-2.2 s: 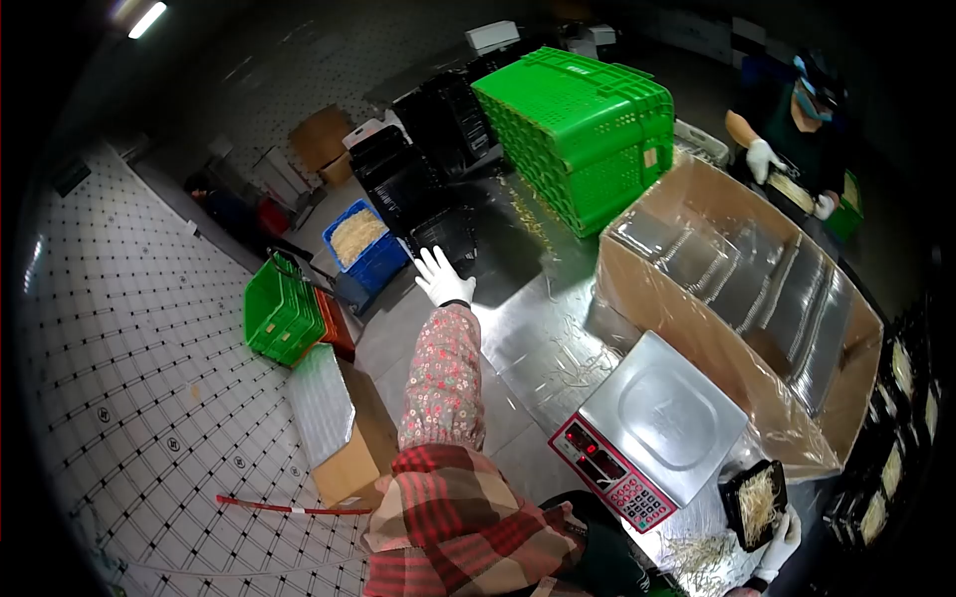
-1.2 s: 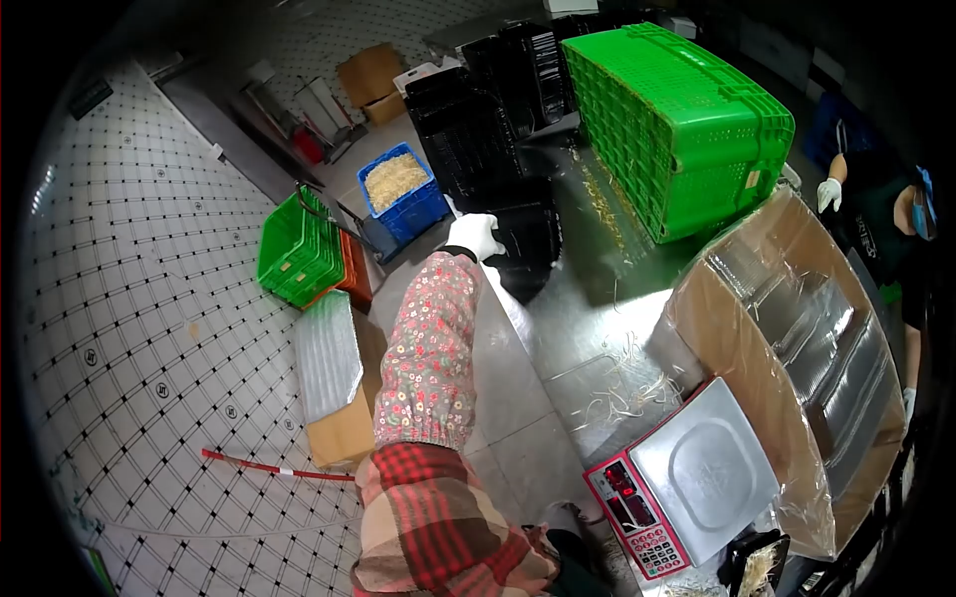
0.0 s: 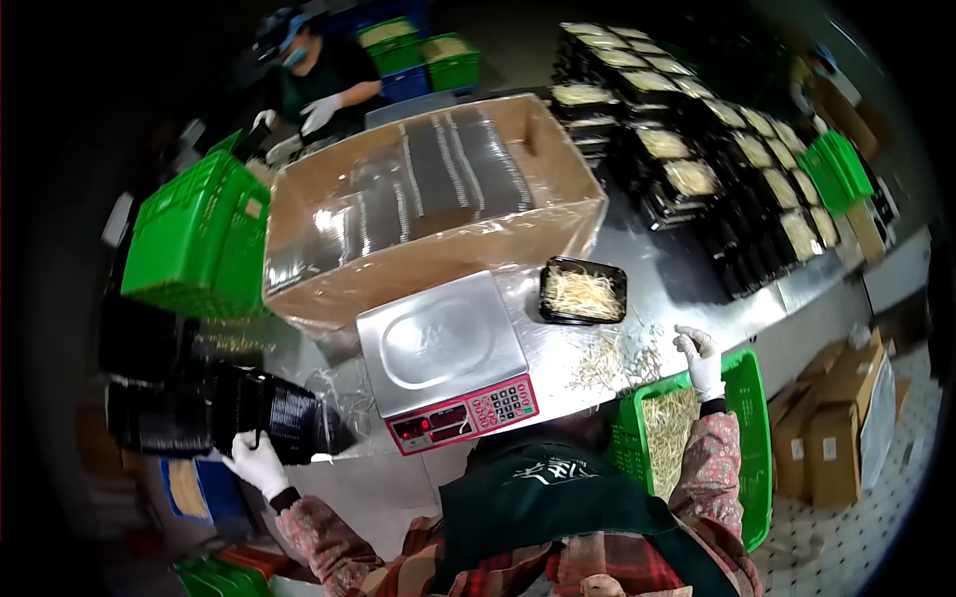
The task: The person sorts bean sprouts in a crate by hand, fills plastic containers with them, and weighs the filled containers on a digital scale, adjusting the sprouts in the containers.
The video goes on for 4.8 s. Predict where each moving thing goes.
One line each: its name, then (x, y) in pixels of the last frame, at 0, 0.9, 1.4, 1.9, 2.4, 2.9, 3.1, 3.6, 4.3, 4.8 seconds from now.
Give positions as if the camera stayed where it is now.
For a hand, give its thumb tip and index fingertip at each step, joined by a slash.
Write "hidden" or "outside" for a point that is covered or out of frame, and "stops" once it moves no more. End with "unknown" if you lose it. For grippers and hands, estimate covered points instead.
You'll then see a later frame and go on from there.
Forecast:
stack of black plastic containers: (269, 415) (347, 428) (347, 428) hidden hidden hidden hidden hidden hidden hidden
pile of bean sprouts: (668, 433) (668, 433) (667, 443) (667, 443) (659, 443) (664, 448) (663, 474) (665, 475) (702, 491) (684, 466)
left hand: (259, 433)/(256, 438) (698, 411)/(700, 381) (639, 397)/(643, 402) (650, 393)/(635, 406) (627, 393)/(610, 404) (668, 402)/(657, 409) (674, 417)/(654, 419) (666, 424)/(643, 432) (695, 448)/(689, 462) (699, 404)/(693, 416)
right hand: (679, 339)/(677, 330) (740, 507)/(744, 503) (712, 432)/(723, 433) (710, 425)/(718, 433) (717, 429)/(710, 442) (704, 454)/(695, 461) (696, 494)/(691, 512) (700, 481)/(693, 501) (727, 516)/(733, 512) (692, 471)/(696, 455)

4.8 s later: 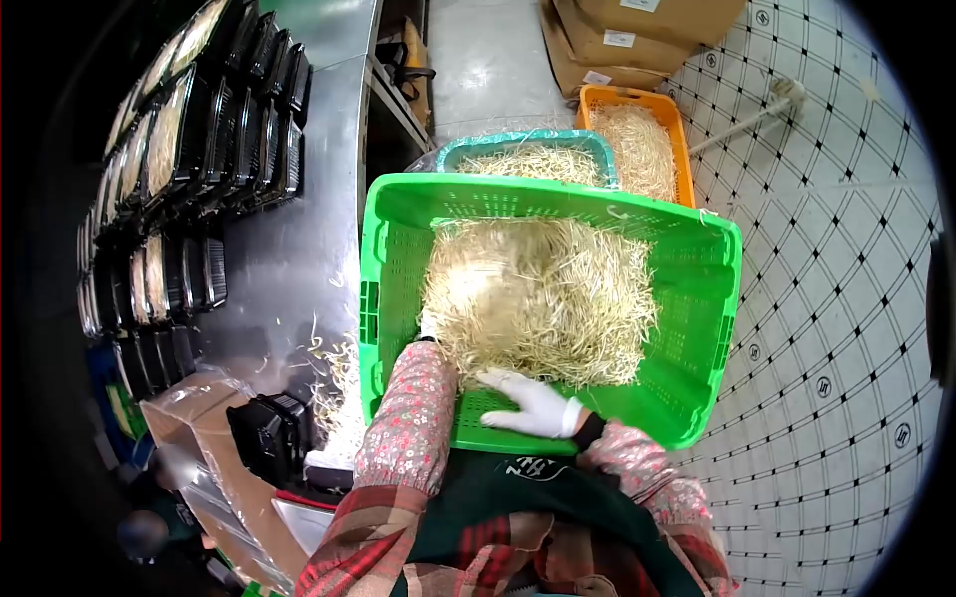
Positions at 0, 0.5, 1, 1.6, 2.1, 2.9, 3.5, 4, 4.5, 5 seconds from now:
small tuft of bean sprouts: hidden hidden hidden hidden hidden hidden hidden (517, 249) (657, 133) hidden
left hand: (441, 275)/(465, 273) (419, 307)/(435, 306) (521, 328)/(525, 290) (449, 363)/(458, 344) (500, 356)/(508, 321) (509, 310)/(517, 288) (533, 318)/(540, 289) (534, 324)/(529, 301) (537, 321)/(544, 290) (556, 318)/(563, 289)
right hand: (487, 419)/(483, 370) (622, 262)/(633, 255) (576, 268)/(586, 274) (576, 306)/(576, 290) (504, 274)/(561, 240) (511, 296)/(538, 275) (551, 274)/(548, 270) (504, 256)/(508, 256) (678, 145)/(684, 132) (664, 237)/(657, 231)

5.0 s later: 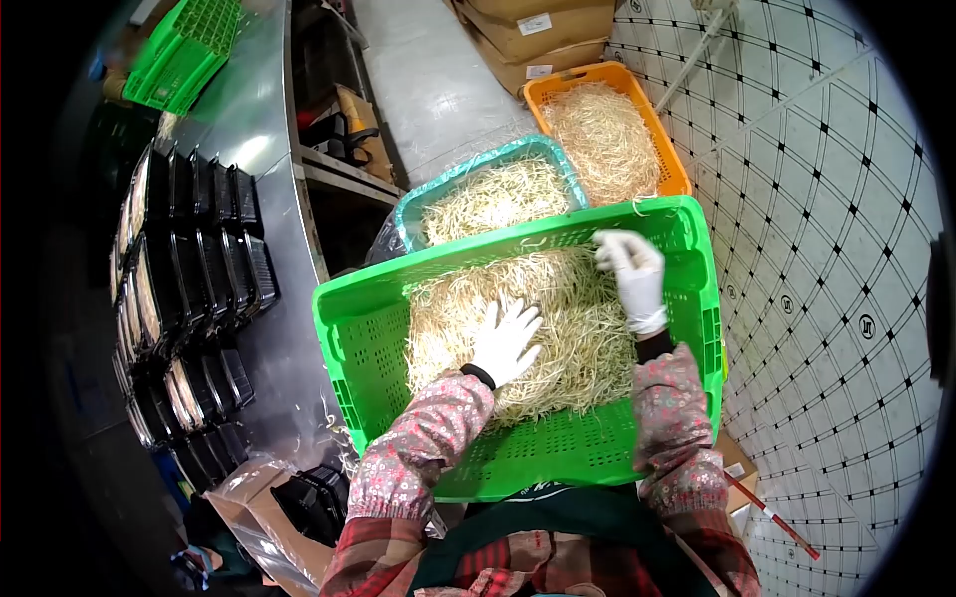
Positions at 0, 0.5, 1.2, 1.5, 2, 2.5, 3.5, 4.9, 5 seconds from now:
small tuft of bean sprouts: hidden hidden hidden (494, 293) (584, 156) hidden hidden hidden hidden
left hand: (536, 348)/(537, 317) (497, 354)/(497, 328) (543, 341)/(542, 312) (543, 340)/(543, 321) (538, 347)/(536, 318) (534, 354)/(535, 324) (504, 336)/(474, 326) (512, 399)/(507, 370) (508, 424)/(509, 396)
right hand: (607, 238)/(598, 233) (497, 322)/(520, 284) (509, 286)/(519, 254) (489, 296)/(487, 293) (592, 185)/(589, 164) (542, 267)/(538, 254) (513, 319)/(534, 303) (532, 381)/(527, 344) (542, 399)/(535, 367)

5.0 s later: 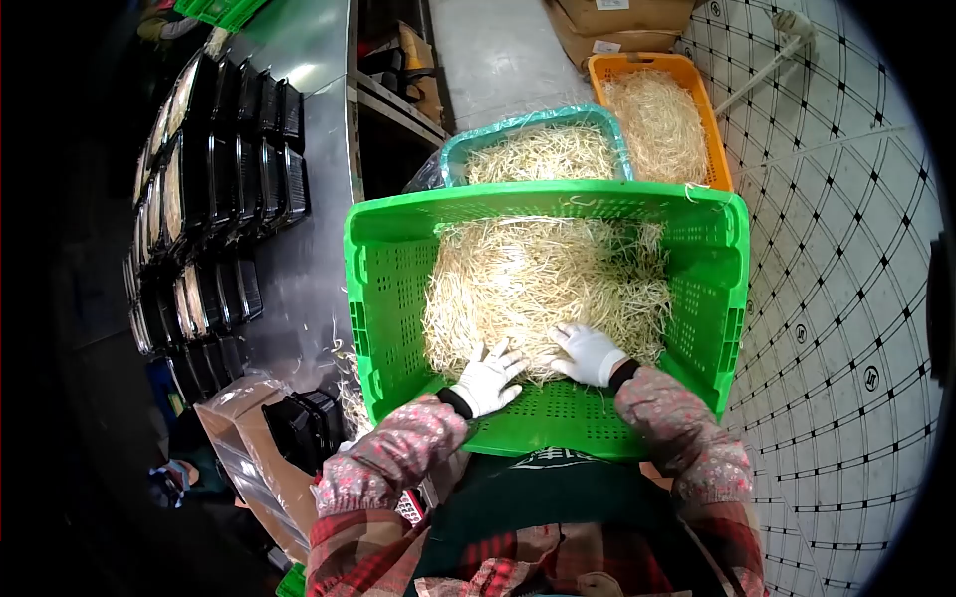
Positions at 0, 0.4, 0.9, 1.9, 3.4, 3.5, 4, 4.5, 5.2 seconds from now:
black plastic container: (302, 427) (302, 427) (302, 427) (302, 427) (302, 427) (302, 427) (302, 427) (302, 427) (283, 441)
large handful of bean sprouts: hidden hidden hidden hidden hidden (547, 256) (523, 287) (519, 294) (545, 273)
left hand: (517, 379)/(523, 351) (522, 342)/(525, 311) (528, 376)/(519, 314) (496, 368)/(528, 332) (488, 332)/(483, 289) (480, 337)/(473, 302) (381, 430)/(366, 409) (301, 468)/(296, 475) (282, 478)/(287, 473)
right hand: (555, 361)/(554, 328) (551, 324)/(551, 285) (557, 357)/(566, 293) (545, 294)/(549, 256) (549, 295)/(566, 245) (543, 285)/(573, 260) (519, 321)/(535, 269) (509, 331)/(532, 262) (542, 308)/(559, 258)

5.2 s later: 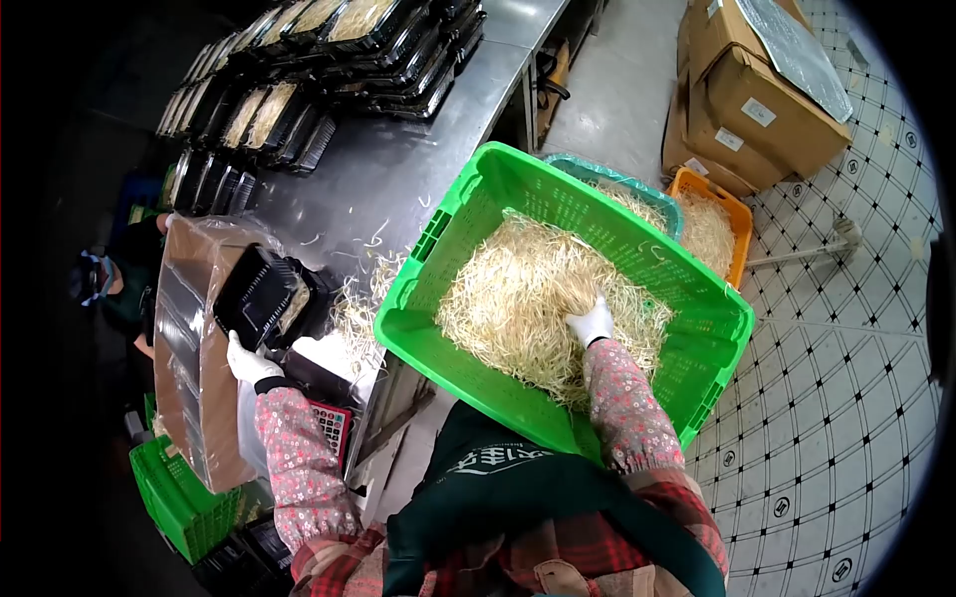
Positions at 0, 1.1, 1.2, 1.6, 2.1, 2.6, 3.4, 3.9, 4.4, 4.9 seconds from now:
black plastic container: (258, 297) (208, 387) (212, 405) (244, 424) stops
large handful of bean sprouts: (578, 296) (241, 377) (222, 406) (239, 421) (247, 424) stops
small handful of bean sprouts: hidden hidden hidden hidden hidden hidden hidden hidden (551, 311) (428, 247)
left hand: (230, 333)/(236, 331) (215, 417)/(187, 402) (216, 433)/(195, 423) (239, 448)/(216, 442) (225, 467)/(214, 456) (249, 433)/(236, 419) (233, 436)/(218, 424) (196, 420)/(191, 404) (202, 431)/(198, 417) (222, 449)/(213, 441)
right hand: (567, 319)/(599, 289) (237, 394)/(210, 374) (222, 425)/(199, 408) (259, 447)/(234, 433) (204, 403)/(187, 382) (239, 448)/(223, 419) (248, 431)/(249, 423) (523, 332)/(564, 316) (535, 319)/(545, 311) (423, 274)/(426, 254)

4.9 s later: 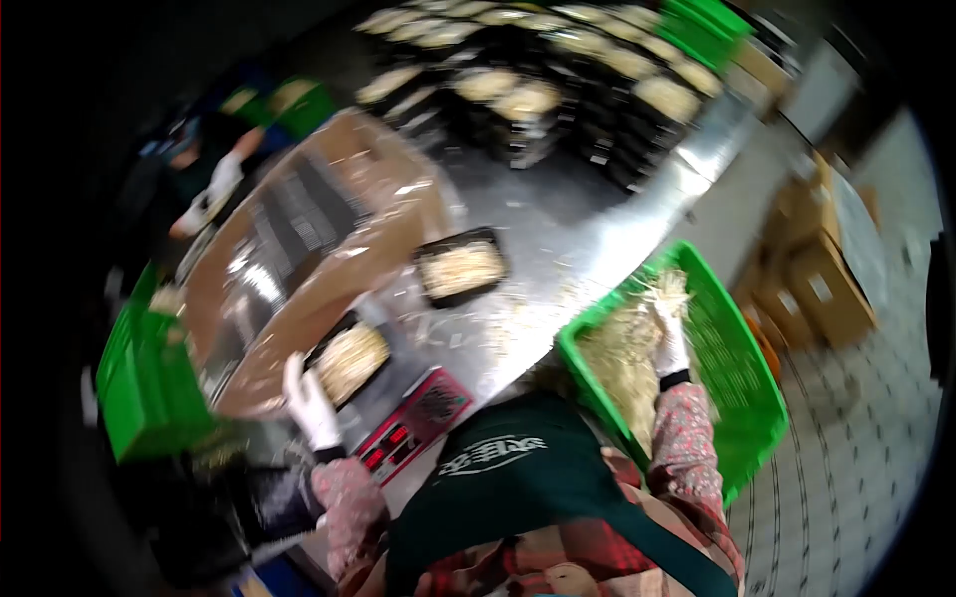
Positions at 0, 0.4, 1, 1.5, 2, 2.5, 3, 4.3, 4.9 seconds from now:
small handful of bean sprouts: (666, 291) (322, 328) (345, 336) (367, 273) (390, 241) (357, 255) (406, 272) hidden hidden
left hand: (308, 372)/(298, 357) (275, 393)/(266, 377) (328, 376)/(316, 351) (319, 381)/(305, 358) (294, 385)/(276, 369) (307, 386)/(291, 368) (346, 365)/(326, 344) (311, 384)/(297, 368) (300, 453)/(298, 441)
right hand: (658, 307)/(655, 294) (343, 337)/(336, 319) (360, 359)/(340, 337) (380, 281)/(375, 269) (400, 252)/(388, 243) (370, 264)/(361, 245) (396, 288)/(386, 261) (326, 252)/(319, 244) (321, 239)/(319, 236)

